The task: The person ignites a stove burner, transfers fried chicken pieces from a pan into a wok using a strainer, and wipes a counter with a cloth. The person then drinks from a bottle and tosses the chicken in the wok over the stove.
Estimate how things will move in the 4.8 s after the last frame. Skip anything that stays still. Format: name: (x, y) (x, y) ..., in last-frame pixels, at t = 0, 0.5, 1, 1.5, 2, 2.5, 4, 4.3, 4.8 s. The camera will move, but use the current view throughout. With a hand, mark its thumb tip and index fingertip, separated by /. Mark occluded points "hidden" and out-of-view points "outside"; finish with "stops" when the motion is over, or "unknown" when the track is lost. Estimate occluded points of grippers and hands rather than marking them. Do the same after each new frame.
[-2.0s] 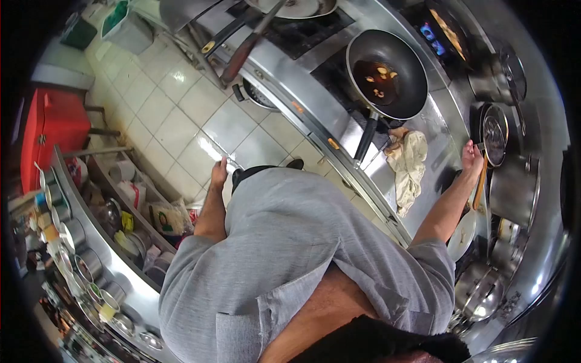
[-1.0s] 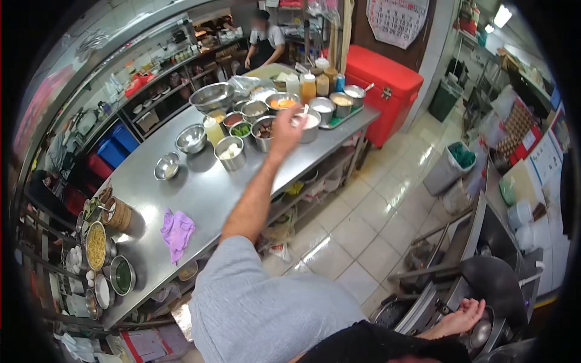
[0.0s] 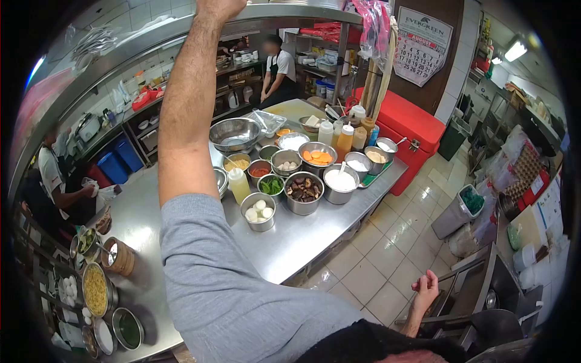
long black utility lighter: hidden hidden hidden hidden (451, 339) outside hidden hidden hidden
left hand: outside outside outside outside (432, 334)/(442, 328) outside outside outside outside
right hand: (425, 276)/(427, 271) (415, 282)/(416, 277) (412, 301)/(414, 297) (416, 325)/(418, 320) outside/(433, 347) outside unknown

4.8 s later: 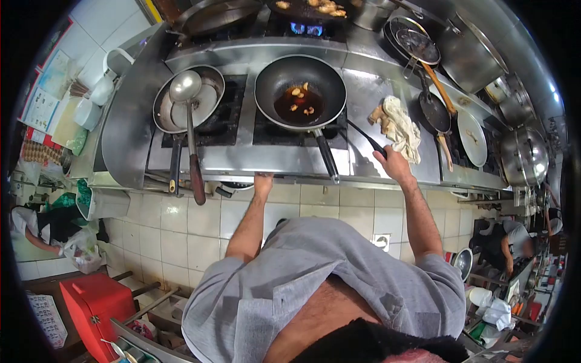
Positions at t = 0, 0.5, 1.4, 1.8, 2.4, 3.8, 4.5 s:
long black utility lighter: (370, 142) (337, 144) hidden hidden hidden (356, 166) outside
left hand: (271, 171)/(267, 170) (267, 172)/(270, 169) (264, 172)/(271, 170) (266, 173)/(272, 171) (266, 173)/(272, 172) (283, 211)/(287, 202) outside
right hand: (376, 153)/(386, 155) (340, 152)/(351, 145) (335, 146)/(335, 141) (335, 148)/(333, 139) (329, 148)/(335, 143) (343, 186)/(348, 170) (212, 326)/(202, 314)

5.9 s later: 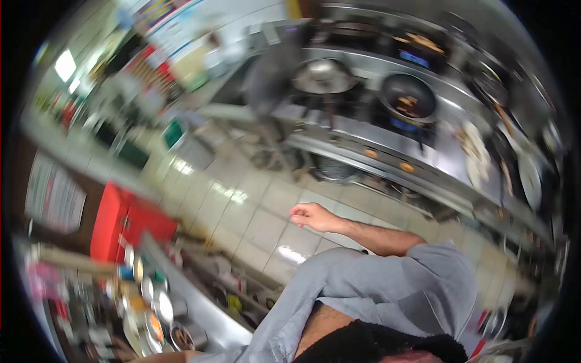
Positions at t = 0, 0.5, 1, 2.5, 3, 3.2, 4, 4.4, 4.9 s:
wire mesh strainer with metal handle: (490, 84) (490, 84) (490, 84) (452, 54) (437, 34) (430, 41) (420, 27) (432, 42) (411, 28)

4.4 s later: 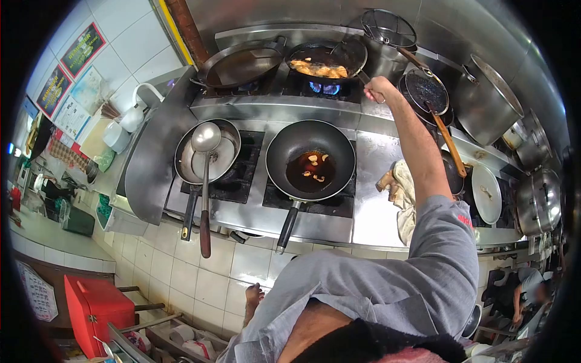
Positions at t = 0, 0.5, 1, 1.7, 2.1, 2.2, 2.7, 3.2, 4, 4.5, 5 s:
wire mesh strainer with metal handle: (348, 58) (314, 47) (351, 51) (321, 63) (320, 59) (321, 59) (325, 56) (329, 57) (330, 59) (334, 59) (337, 59)
fried chicken pieces: (320, 69) (320, 69) (320, 69) (311, 62) (311, 57) (311, 58) (314, 54) (317, 55) (319, 56) (322, 58) (326, 57)
left hand: (263, 286)/(260, 286) (263, 280)/(264, 283) (262, 278)/(262, 281) (267, 277)/(267, 280) (298, 258)/(291, 253) (306, 251)/(299, 245) (322, 242)/(321, 240) (322, 237)/(323, 237) (324, 237)/(323, 238) (323, 236)/(324, 237) (315, 242)/(314, 242)
right hand: (367, 87)/(365, 90) (355, 88)/(348, 84) (379, 87)/(376, 83) (348, 79)/(354, 81) (340, 83)/(344, 86) (340, 84)/(345, 88) (348, 76)/(351, 79) (354, 76)/(357, 78) (354, 80)/(355, 82) (357, 82)/(357, 84) (359, 85)/(359, 88)

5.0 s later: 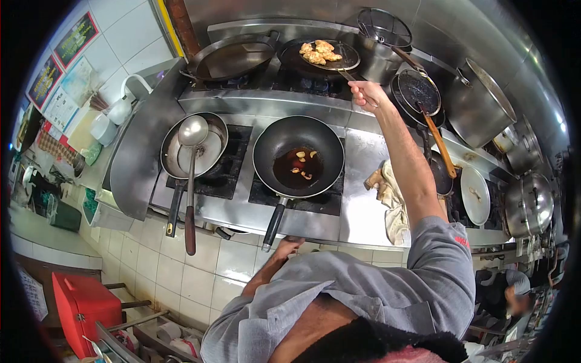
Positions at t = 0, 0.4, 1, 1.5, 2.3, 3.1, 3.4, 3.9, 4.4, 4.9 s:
wire mesh strainer with metal handle: (330, 54) (337, 60) (340, 72) (335, 74) (349, 71) (344, 65) (346, 68) (326, 115) (318, 138) (316, 128)
fried chicken pieces: (320, 52) (322, 55) (326, 63) (326, 63) (328, 62) (325, 58) (326, 59) (317, 103) (304, 156) (294, 168)
left hand: (302, 240)/(300, 240) (263, 269)/(255, 271) (264, 272)/(259, 274) (254, 242)/(257, 242) (256, 237)/(262, 237) (267, 262)/(266, 264) (262, 269)/(260, 273) (245, 274)/(244, 277) (260, 236)/(271, 238) (283, 241)/(280, 240)
right hand: (351, 82)/(351, 85) (355, 85)/(356, 89) (357, 94)/(361, 98) (355, 96)/(357, 99) (361, 98)/(365, 102) (361, 97)/(364, 102) (361, 101)/(363, 106) (362, 183)/(364, 184) (356, 229)/(360, 215) (357, 211)/(353, 203)

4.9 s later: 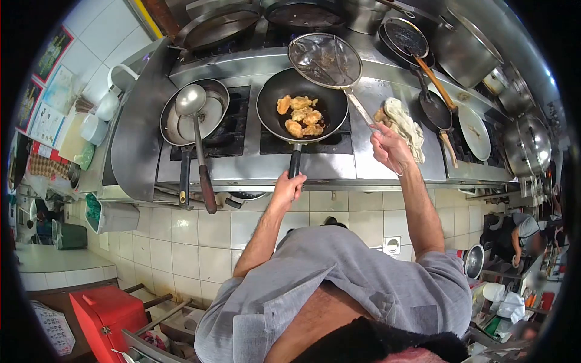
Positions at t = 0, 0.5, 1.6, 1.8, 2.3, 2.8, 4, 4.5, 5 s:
wire mesh strainer with metal handle: (325, 61) outside (310, 7) outside (332, 4) (309, 10) (327, 8) (313, 10) (328, 10)
left hand: (307, 179)/(302, 180) (318, 175)/(314, 176) (278, 225)/(280, 227) (290, 265)/(284, 264) (287, 235)/(285, 237) (289, 252)/(293, 258) (290, 243)/(289, 248) (288, 242)/(289, 247) (279, 246)/(279, 250)
right hand: (377, 132)/(371, 127) (372, 30)/(371, 27) (341, 33)/(345, 35) (351, 32)/(351, 32) (353, 29)/(358, 33) (342, 29)/(349, 32) (349, 29)/(356, 32) (347, 31)/(355, 35) (351, 40)/(357, 44)

